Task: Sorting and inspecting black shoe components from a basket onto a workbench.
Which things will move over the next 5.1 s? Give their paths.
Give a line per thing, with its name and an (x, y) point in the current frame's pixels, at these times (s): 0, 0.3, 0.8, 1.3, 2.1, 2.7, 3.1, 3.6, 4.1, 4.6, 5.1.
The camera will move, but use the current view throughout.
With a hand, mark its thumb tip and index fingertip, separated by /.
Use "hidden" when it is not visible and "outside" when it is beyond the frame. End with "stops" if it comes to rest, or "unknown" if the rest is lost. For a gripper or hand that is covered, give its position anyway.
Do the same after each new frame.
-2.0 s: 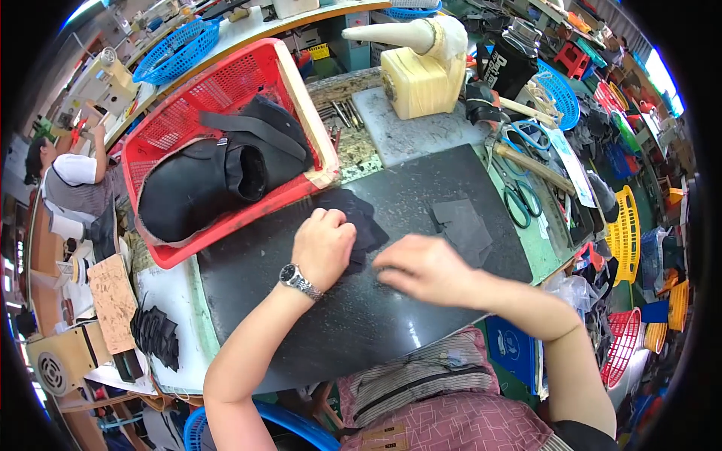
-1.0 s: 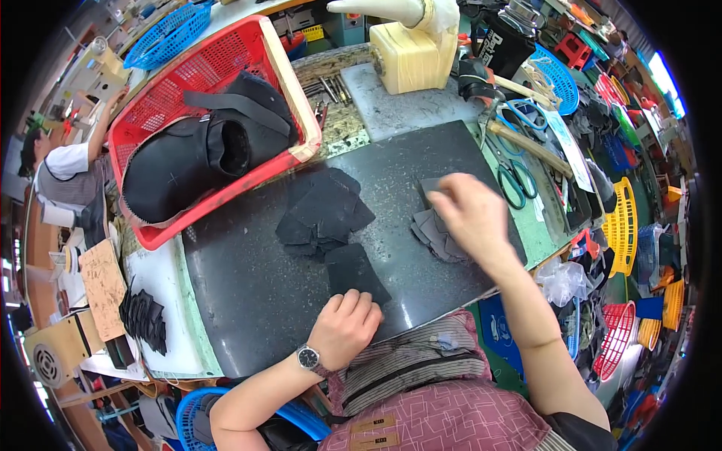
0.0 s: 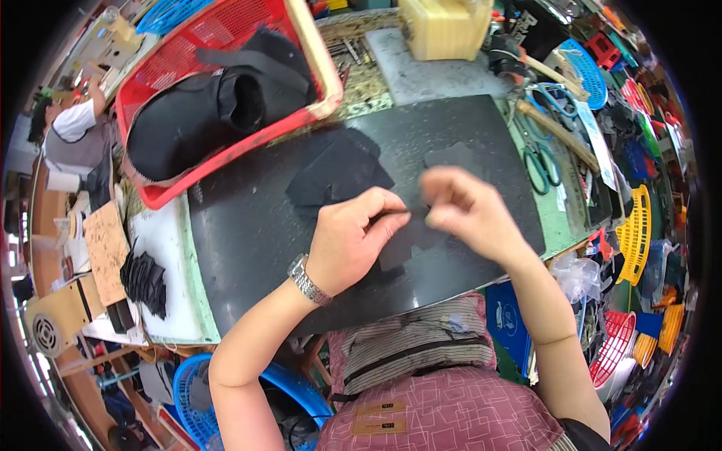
black notched fabric piece: (387, 255) (387, 255) (387, 255) (359, 253) hidden hidden hidden hidden hidden hidden hidden
gray notched reinforcement piece: (420, 225) (365, 256) (361, 256) (366, 265) hidden hidden hidden hidden hidden hidden hidden
black notched fabric piece: (344, 169) (344, 169) (344, 169) (344, 169) (357, 224) (370, 272) stops
gray notched reinforcement piece: (457, 163) (457, 163) (457, 163) (457, 163) (457, 163) (473, 189) (458, 182) (380, 233) (366, 267) stops
left hand: (400, 213)/(398, 199) (350, 265)/(330, 224) (353, 260)/(337, 227) (366, 293)/(370, 279) (359, 275)/(362, 263) (469, 188)/(481, 158) (453, 194)/(452, 164) (390, 241)/(379, 209) (356, 285)/(333, 242) (363, 190)/(362, 170) (347, 197)/(339, 148)
right hand: (435, 206)/(436, 189) (389, 248)/(391, 246) (391, 250)/(398, 250) (402, 268)/(397, 259) (383, 188)/(378, 169) (486, 163)/(483, 162) (468, 162)/(466, 160) (415, 230)/(417, 213) (382, 257)/(389, 256) (387, 222)/(393, 210) (355, 142)/(371, 123)

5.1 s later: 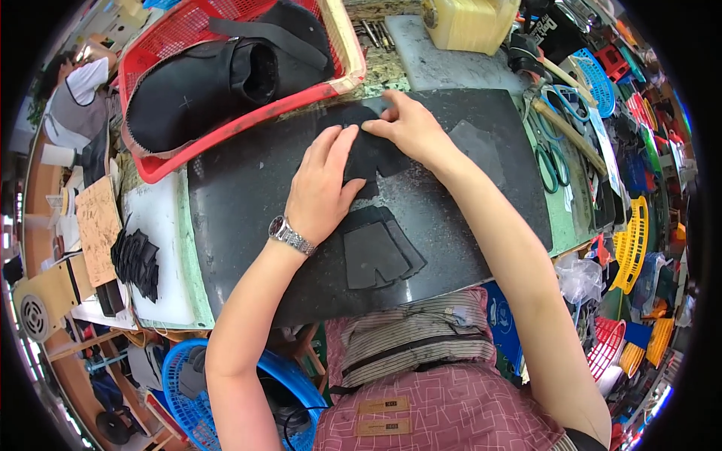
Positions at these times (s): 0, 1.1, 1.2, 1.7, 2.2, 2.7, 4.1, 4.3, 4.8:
black notched fabric piece: (372, 152) (370, 237) stops
gray notched reinforcement piece: (478, 149) (475, 155) (474, 154) (411, 226) (422, 222) (383, 259) (375, 254) stops
stack of black fabric pieces: (359, 147) (359, 147) (359, 147) (359, 147) (359, 147) (359, 147) (367, 152) (368, 135) (375, 147)
left hand: (356, 180)/(354, 128) (477, 181)/(472, 180) (473, 171)/(469, 168) (384, 249)/(383, 219) (405, 252)/(402, 219) (360, 271)/(342, 226) (362, 142)/(353, 126) (357, 137)/(350, 121) (395, 168)/(391, 152)
right hand: (367, 125)/(383, 108) (486, 199)/(489, 190) (483, 198)/(486, 189) (434, 210)/(422, 207) (454, 220)/(447, 222) (399, 252)/(396, 244) (369, 191)/(384, 120) (390, 138)/(381, 88) (432, 162)/(428, 151)

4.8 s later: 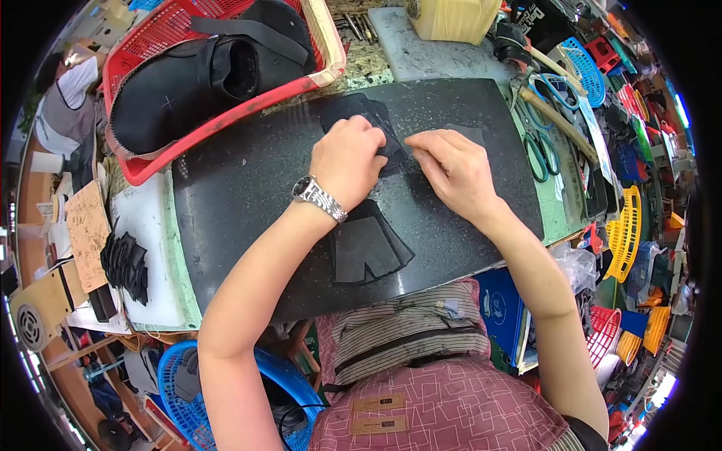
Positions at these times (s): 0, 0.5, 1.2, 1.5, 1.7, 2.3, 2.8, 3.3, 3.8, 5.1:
black notched fabric piece: (370, 141) (363, 221) (365, 251) (365, 251) (365, 251) (365, 251) (365, 251) (365, 251) (365, 251) hidden
gray notched reinforcement piece: (465, 140) (467, 152) (469, 166) (507, 151) (461, 164) (361, 218) (362, 234) (361, 234) (360, 233) hidden
black notched fabric piece: hidden (361, 134) (361, 134) (361, 134) (361, 134) (361, 134) (361, 134) (361, 134) (368, 139) (386, 258)
gray notched reinforcement piece: hidden hidden hidden hidden hidden (460, 159) (460, 159) (460, 159) (460, 159) (427, 148)
left hand: (381, 160)/(377, 144) (368, 262)/(377, 246) (459, 170)/(462, 122) (454, 175)/(454, 117) (375, 208)/(375, 184) (305, 241)/(307, 230) (340, 240)/(315, 192) (338, 227)/(333, 188) (356, 134)/(353, 128) (410, 181)/(416, 173)
right hand: (419, 152)/(414, 141) (419, 159)/(414, 142) (472, 149)/(473, 138) (527, 140)/(533, 133) (478, 167)/(481, 135) (381, 212)/(378, 186) (380, 233)/(382, 190) (383, 237)/(377, 204) (396, 173)/(393, 156) (475, 190)/(469, 175)

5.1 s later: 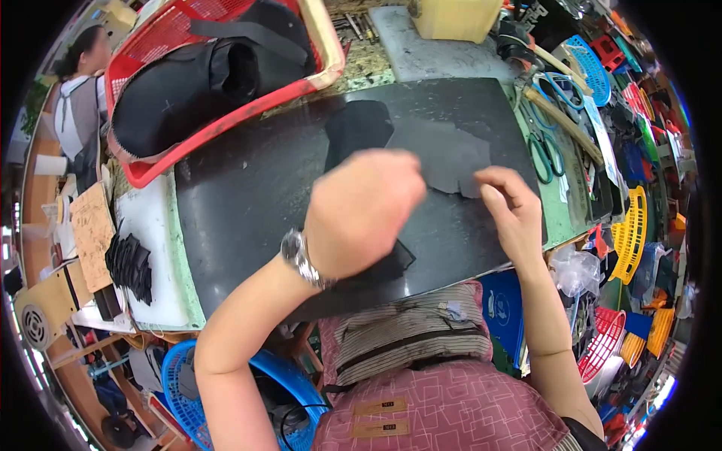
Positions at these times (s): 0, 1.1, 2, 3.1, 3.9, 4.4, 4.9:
gray notched reinforcement piece: (423, 150) (371, 250) hidden hidden hidden hidden hidden
gray notched reinforcement piece: (463, 163) (463, 163) (460, 153) (375, 241) (373, 241) hidden hidden
black notched fabric piece: hidden hidden (358, 140) (358, 140) (341, 104) (356, 218) (356, 218)
gray notched reinforcement piece: hidden hidden hidden (462, 161) (462, 161) (461, 154) (398, 195)
left hand: (406, 184)/(412, 176) (372, 185)/(371, 167) (459, 214)/(465, 200) (351, 237)/(329, 184) (325, 150)/(326, 139) (461, 209)/(468, 194) (397, 248)/(407, 231)
right hand: (474, 191)/(469, 176) (397, 232)/(408, 207) (489, 171)/(485, 154) (397, 235)/(402, 238) (371, 192)/(366, 174) (503, 182)/(493, 166) (426, 205)/(423, 206)

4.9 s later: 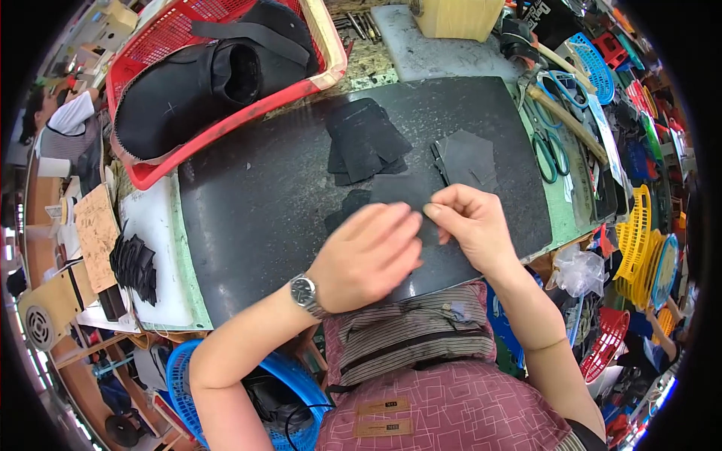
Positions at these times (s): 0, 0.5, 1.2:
gray notched reinforcement piece: (404, 196) (375, 243) (370, 244)
left hand: (403, 249)/(413, 232) (350, 252)/(334, 213) (344, 140)/(347, 140)
right hand: (432, 206)/(429, 207) (397, 239)/(402, 240) (382, 182)/(379, 172)

